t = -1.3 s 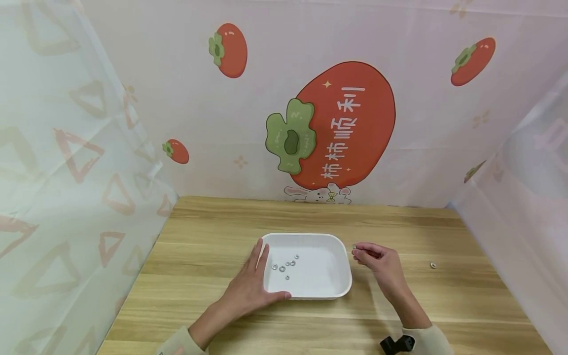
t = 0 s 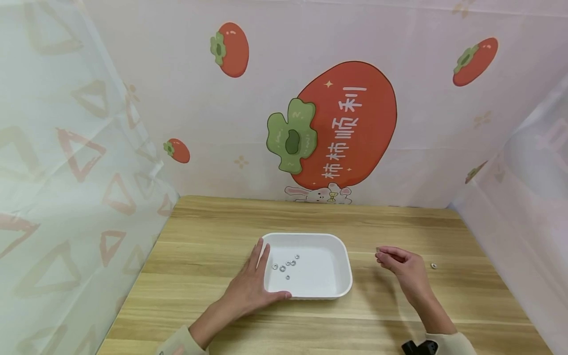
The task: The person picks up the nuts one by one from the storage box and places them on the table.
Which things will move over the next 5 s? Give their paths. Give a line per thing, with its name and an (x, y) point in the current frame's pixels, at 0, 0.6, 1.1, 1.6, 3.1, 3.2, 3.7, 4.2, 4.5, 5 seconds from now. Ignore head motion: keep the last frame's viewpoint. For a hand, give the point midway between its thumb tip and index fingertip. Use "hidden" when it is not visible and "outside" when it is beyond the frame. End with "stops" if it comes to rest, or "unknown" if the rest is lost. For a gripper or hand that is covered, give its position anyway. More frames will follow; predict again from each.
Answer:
large metal nut: (377, 249) (389, 250) (398, 252) (406, 254) (417, 267) (417, 269) (418, 272) (419, 274) (419, 274) hidden
right hand: (375, 253) (386, 253) (394, 255) (403, 258) (416, 271) (417, 271) (417, 275) (418, 276) (419, 277) (419, 272)

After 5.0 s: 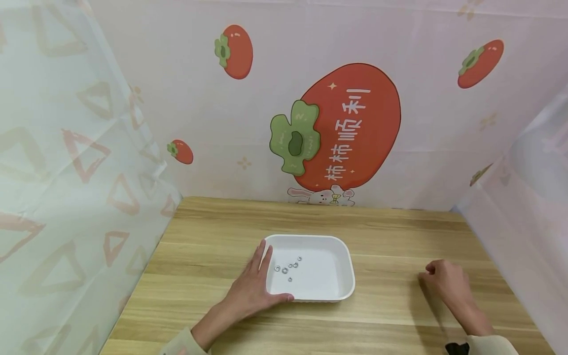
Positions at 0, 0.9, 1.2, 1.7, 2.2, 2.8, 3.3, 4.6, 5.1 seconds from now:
right hand: (423, 275) (383, 256) (370, 256) (350, 255) (327, 257) (312, 261) (305, 260) (296, 260) (296, 258)

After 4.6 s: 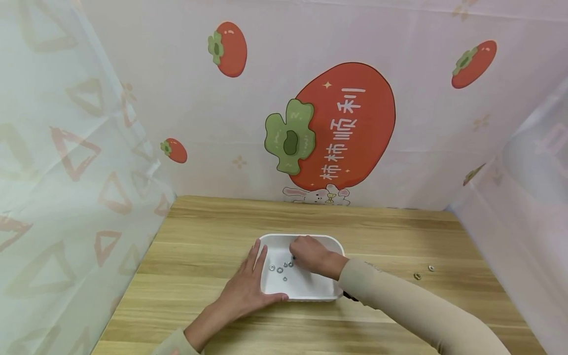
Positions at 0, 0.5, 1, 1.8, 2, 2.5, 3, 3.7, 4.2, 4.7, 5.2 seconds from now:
small silver nut: (294, 258) (294, 258) (296, 259) (299, 253) (300, 252) (303, 250) (308, 250) (319, 247) (331, 249) (345, 246) (354, 243)
right hand: (291, 259) (291, 258) (290, 261) (296, 259) (296, 257) (300, 255) (303, 253) (315, 253) (328, 253) (341, 250) (351, 247)

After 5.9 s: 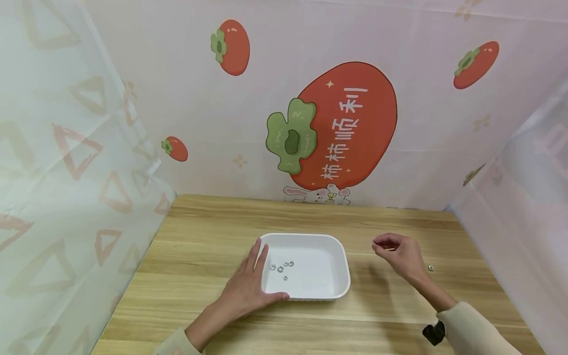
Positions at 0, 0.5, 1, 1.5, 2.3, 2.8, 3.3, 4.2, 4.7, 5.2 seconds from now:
small silver nut: (374, 243) (387, 242) (399, 242) (407, 244) (419, 256) (420, 260) (419, 261) (419, 262) (418, 262) hidden
right hand: (370, 246) (384, 245) (395, 245) (404, 247) (417, 260) (420, 265) (421, 266) (421, 268) (419, 268) (417, 261)

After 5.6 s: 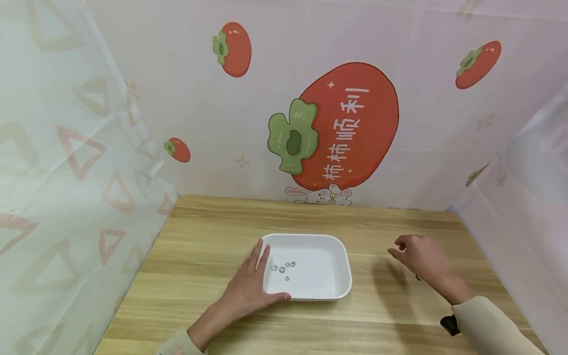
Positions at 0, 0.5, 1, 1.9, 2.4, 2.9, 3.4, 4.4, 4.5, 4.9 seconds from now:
right hand: (390, 251) (369, 250) (347, 250) (319, 258) (303, 265) (292, 273) (291, 282) stops

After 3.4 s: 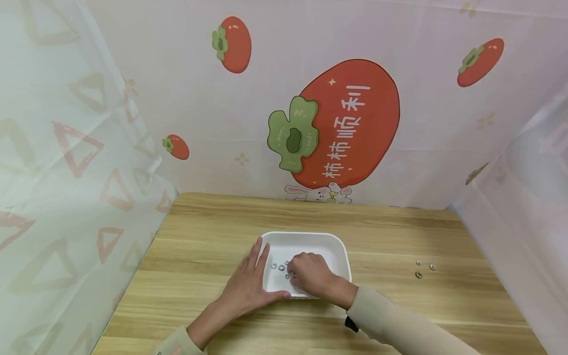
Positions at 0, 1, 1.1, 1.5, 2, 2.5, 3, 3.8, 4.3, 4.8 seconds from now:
small silver nut: (287, 276) (287, 275) (287, 275) (287, 275) (289, 273) (294, 270) (300, 264) (303, 261) (305, 259) (313, 254)
right hand: (291, 280) (288, 278) (288, 278) (287, 279) (290, 276) (293, 274) (297, 268) (299, 264) (301, 264) (309, 259)

